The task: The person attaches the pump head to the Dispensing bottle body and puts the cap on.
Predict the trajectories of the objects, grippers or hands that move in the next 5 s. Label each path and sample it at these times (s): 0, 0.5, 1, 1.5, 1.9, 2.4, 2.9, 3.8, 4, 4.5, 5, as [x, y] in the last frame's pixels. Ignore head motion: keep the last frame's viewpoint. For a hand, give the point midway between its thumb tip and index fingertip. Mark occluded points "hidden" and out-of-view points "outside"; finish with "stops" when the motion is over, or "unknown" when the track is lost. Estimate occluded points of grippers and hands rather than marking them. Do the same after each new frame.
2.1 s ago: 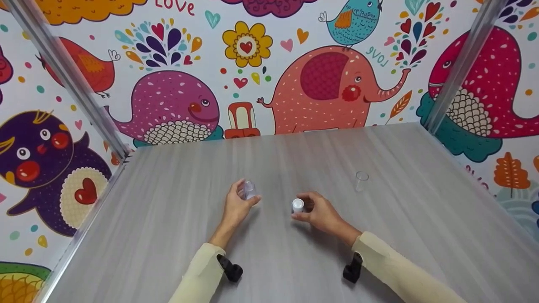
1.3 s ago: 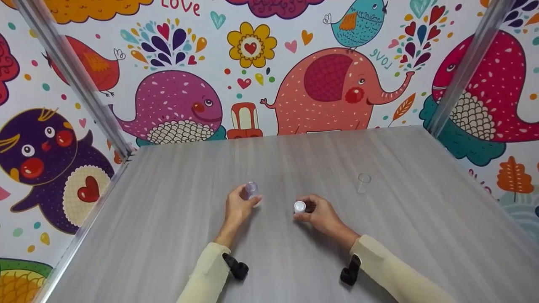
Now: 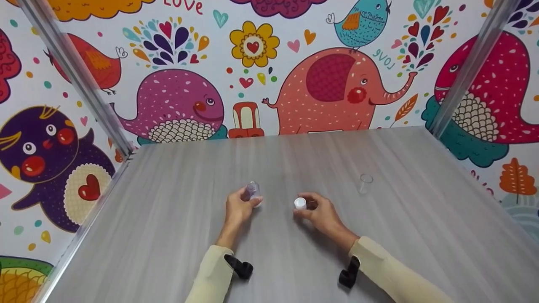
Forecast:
white pump head: [300, 204] [299, 200] [295, 197] [294, 195] [292, 195] [289, 189] [285, 187] [276, 181] [274, 180] [268, 180] [262, 178]
right hand: [297, 209] [297, 206] [292, 203] [290, 201] [287, 201] [285, 194] [280, 192] [270, 187] [268, 187] [264, 184] [257, 184]

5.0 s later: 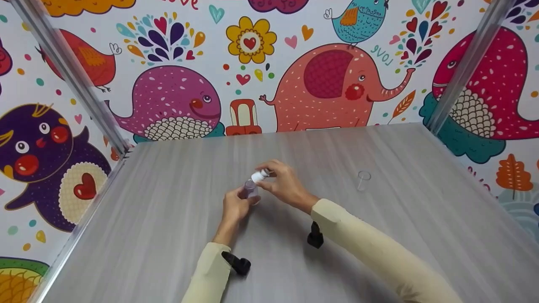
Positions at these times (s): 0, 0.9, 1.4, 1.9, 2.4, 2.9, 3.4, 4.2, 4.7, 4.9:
right hand: [255, 182] [250, 178] [245, 177] [245, 178] stops

